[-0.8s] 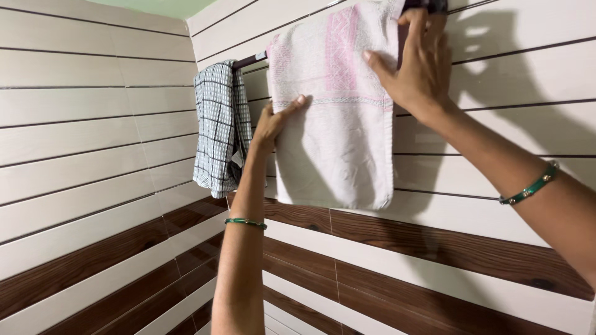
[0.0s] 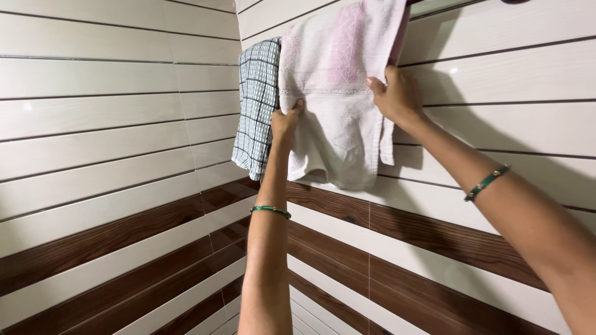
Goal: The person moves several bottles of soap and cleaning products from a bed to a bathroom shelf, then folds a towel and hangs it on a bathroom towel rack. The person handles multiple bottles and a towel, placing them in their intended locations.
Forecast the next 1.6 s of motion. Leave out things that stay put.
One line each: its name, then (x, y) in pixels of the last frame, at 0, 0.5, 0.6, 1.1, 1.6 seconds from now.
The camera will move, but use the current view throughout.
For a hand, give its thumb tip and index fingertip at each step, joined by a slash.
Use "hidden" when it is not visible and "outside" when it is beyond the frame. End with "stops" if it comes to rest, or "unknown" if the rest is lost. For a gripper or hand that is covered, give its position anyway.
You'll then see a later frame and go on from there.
white and pink towel: (337, 93) (334, 95) (341, 93) (384, 90) (362, 92)
blue checked towel: (257, 107) (256, 104) (258, 103) (276, 103) (269, 101)
left hand: (301, 103)/(297, 110) (269, 132)/(244, 104) (270, 131)/(252, 102) (294, 130)/(290, 102) (282, 135)/(272, 104)
right hand: (368, 78)/(382, 82) (338, 94)/(364, 64) (348, 93)/(373, 62) (394, 86)/(410, 64) (370, 94)/(398, 72)

